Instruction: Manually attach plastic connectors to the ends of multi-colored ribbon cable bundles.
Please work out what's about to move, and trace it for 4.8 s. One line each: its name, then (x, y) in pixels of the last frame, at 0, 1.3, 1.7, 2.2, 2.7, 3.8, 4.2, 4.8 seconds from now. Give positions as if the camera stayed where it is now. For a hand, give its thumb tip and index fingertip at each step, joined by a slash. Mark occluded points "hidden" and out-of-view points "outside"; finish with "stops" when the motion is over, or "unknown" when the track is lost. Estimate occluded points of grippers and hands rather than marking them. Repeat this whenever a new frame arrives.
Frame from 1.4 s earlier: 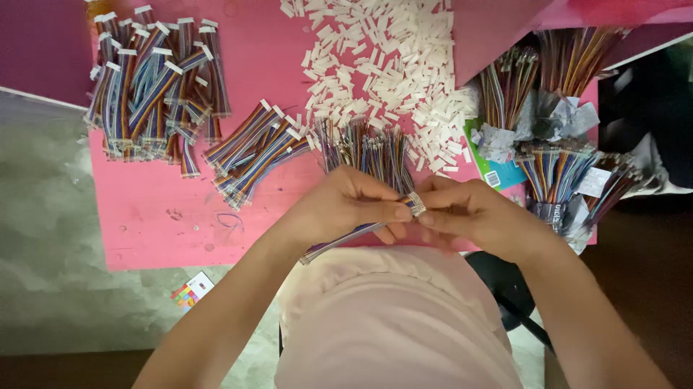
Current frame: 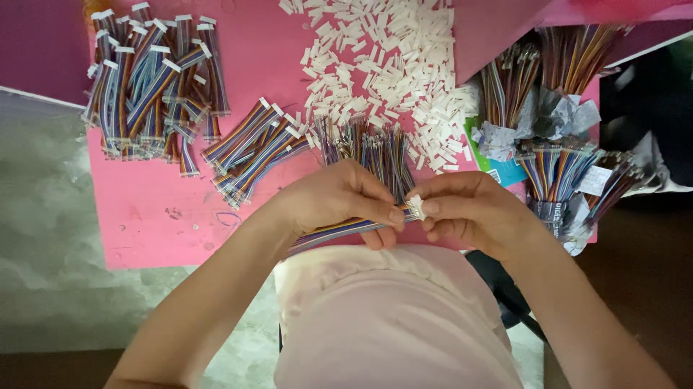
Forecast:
rainbow ribbon cable: (349, 227) (342, 227) (346, 226) (341, 232) (346, 222) (356, 196) hidden hidden
white plastic connector: (417, 206) (409, 204) (410, 197) (402, 203) (400, 200) (390, 188) hidden hidden
left hand: (398, 217)/(398, 227) (395, 214)/(394, 225) (399, 215)/(394, 226) (396, 215)/(391, 226) (389, 213)/(384, 222) (378, 198)/(369, 203) (323, 146)/(322, 148) (349, 150)/(346, 135)
right hand: (430, 204)/(416, 196) (419, 207)/(410, 196) (418, 200)/(410, 193) (408, 210)/(402, 205) (407, 207)/(401, 199) (397, 187)/(394, 185) (409, 130)/(406, 127) (410, 114)/(417, 97)

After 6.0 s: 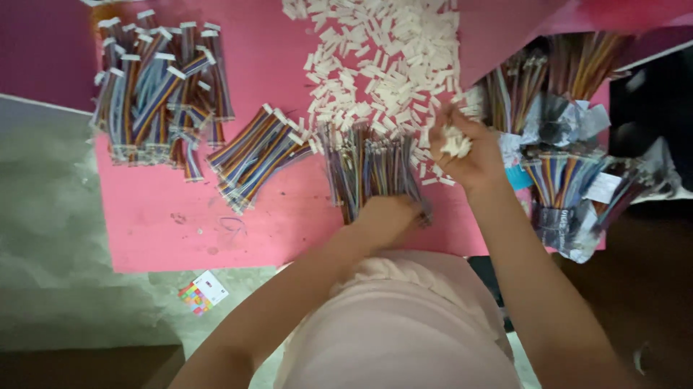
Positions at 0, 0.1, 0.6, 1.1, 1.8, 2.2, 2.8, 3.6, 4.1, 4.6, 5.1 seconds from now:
handful of white connectors: (455, 143) (453, 159) (442, 220) hidden hidden (452, 201) (443, 207) (439, 212) (442, 229) (453, 228) (453, 227)
rainbow ribbon cable: hidden hidden (445, 172) (379, 140) (379, 186) (383, 228) (376, 232) (360, 228) (360, 233) (344, 235) (342, 233)
white plastic connector: hidden hidden hidden hidden hidden hidden hidden (402, 187) (415, 210) (409, 215) (410, 212)
left hand: (420, 224)/(415, 216) (418, 203)/(409, 199) (413, 202)/(407, 172) (401, 194)/(413, 190) (367, 132)/(382, 133) (408, 195)/(415, 196) (408, 198)/(414, 201) (392, 198)/(401, 205) (402, 221)/(405, 227) (392, 225)/(390, 237) (388, 224)/(390, 233)
right hand: (460, 110)/(450, 108) (449, 123)/(437, 127) (422, 207)/(428, 219) (406, 203)/(405, 209) (402, 246)/(402, 251) (426, 163)/(409, 177) (418, 170)/(405, 181) (421, 184)/(408, 184) (419, 213)/(405, 202) (426, 216)/(409, 207) (424, 211)/(410, 201)

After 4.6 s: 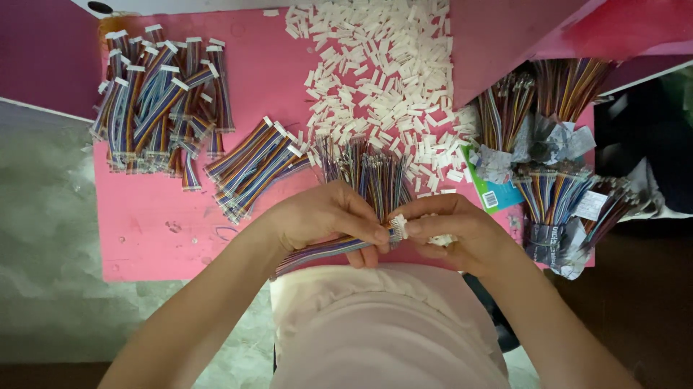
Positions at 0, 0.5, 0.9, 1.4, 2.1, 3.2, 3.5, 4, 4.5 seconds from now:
handful of white connectors: (442, 239) (442, 238) (442, 238) (441, 225) (441, 232) (436, 224) (434, 218) (432, 215) (430, 223)
rainbow ribbon cable: (336, 246) (333, 244) (332, 245) (330, 242) (331, 243) (338, 249) (343, 248) (346, 244) (353, 232)
right hand: (415, 228)/(399, 219) (413, 222)/(400, 213) (415, 223)/(400, 212) (409, 224)/(400, 213) (409, 224)/(399, 214) (409, 228)/(401, 223) (405, 235)/(397, 227) (403, 224)/(398, 221) (396, 231)/(393, 220)

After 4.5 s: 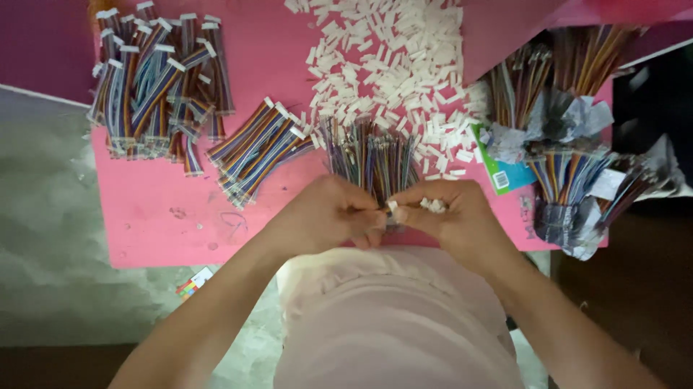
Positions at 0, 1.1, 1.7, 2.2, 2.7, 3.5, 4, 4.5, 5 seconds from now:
handful of white connectors: (433, 205) hidden (384, 222) (385, 222) (417, 226) (417, 232) (405, 231) (389, 264) (400, 222)
rainbow ribbon cable: (353, 216) (231, 117) (231, 117) (231, 117) hidden hidden hidden hidden hidden
white plastic connector: (393, 206) (249, 80) (249, 80) (249, 80) hidden hidden hidden hidden hidden
bunch of ribbon cables with connectors: (257, 151) (257, 151) (257, 151) (257, 151) (235, 118) (188, 67) (114, 47) stops
rainbow ribbon cable: hidden hidden hidden (344, 183) (368, 172) (366, 172) (355, 178) (343, 225) (364, 156)
left hand: (381, 220)/(377, 234) (309, 152)/(295, 147) (339, 195)/(323, 190) (323, 180)/(350, 192) (299, 166)/(263, 112) (216, 107)/(186, 93) (281, 153)/(286, 142) (324, 190)/(362, 218) (359, 208)/(373, 206)
right hand: (398, 214)/(395, 202) (404, 221)/(405, 231) (363, 197)/(367, 214) (369, 201)/(364, 208) (399, 201)/(394, 214) (398, 205)/(388, 222) (385, 205)/(377, 221) (367, 246)/(360, 257) (371, 213)/(370, 222)

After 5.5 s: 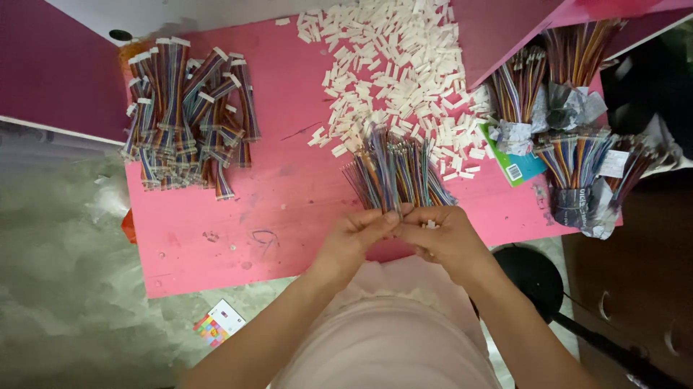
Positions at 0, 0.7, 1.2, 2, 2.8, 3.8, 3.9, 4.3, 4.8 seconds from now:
handful of white connectors: (430, 226) (426, 229) (417, 245) (432, 221) hidden (419, 226) stops
rainbow ribbon cable: (384, 177) (360, 181) (358, 193) (363, 247) (357, 252) (355, 253) (354, 254) (356, 251) (357, 248)
left hand: (390, 218)/(404, 224) (387, 211)/(396, 212) (346, 164)/(361, 168) (384, 212)/(393, 213) (383, 223)/(392, 224) (379, 223)/(385, 226) (378, 221)/(386, 225) stops
right hand: (400, 229)/(400, 234) (393, 234)/(395, 239) (383, 246)/(388, 257) (411, 180)/(424, 221) (395, 182)/(405, 212) (395, 188)/(381, 203) (394, 187)/(377, 203) (400, 186)/(396, 214) (401, 188)/(414, 222)

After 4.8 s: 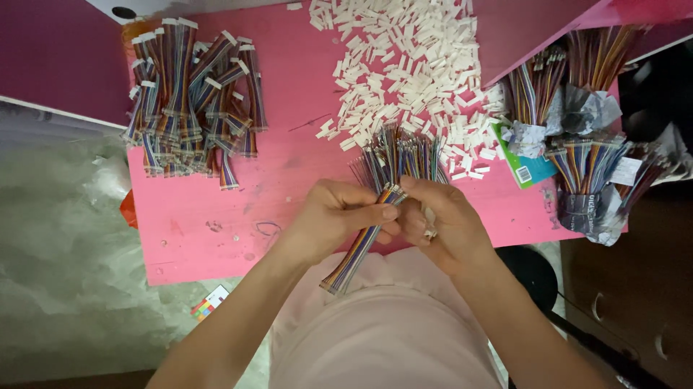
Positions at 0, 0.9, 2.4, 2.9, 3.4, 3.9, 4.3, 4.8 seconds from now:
handful of white connectors: (429, 225) (428, 223) (427, 225) (427, 229) (425, 217) (423, 206) (420, 221) (429, 226)
rainbow ribbon cable: (363, 241) (362, 239) (364, 234) (363, 248) (359, 241) (348, 231) (354, 238) (352, 238)
white plastic connector: hidden hidden hidden hidden hidden (384, 186) (392, 200) (397, 200)
left hand: (389, 209)/(393, 215) (385, 204)/(392, 208) (383, 206)/(390, 209) (389, 213)/(393, 216) (393, 198)/(400, 208) (374, 192)/(383, 195) (386, 211)/(397, 212) (386, 208)/(397, 209)
right hand: (411, 181)/(423, 217) (413, 178)/(407, 204) (412, 181)/(414, 216) (398, 186)/(385, 195) (398, 179)/(388, 184) (423, 186)/(405, 183) (402, 199)/(390, 188) (404, 202)/(388, 199)

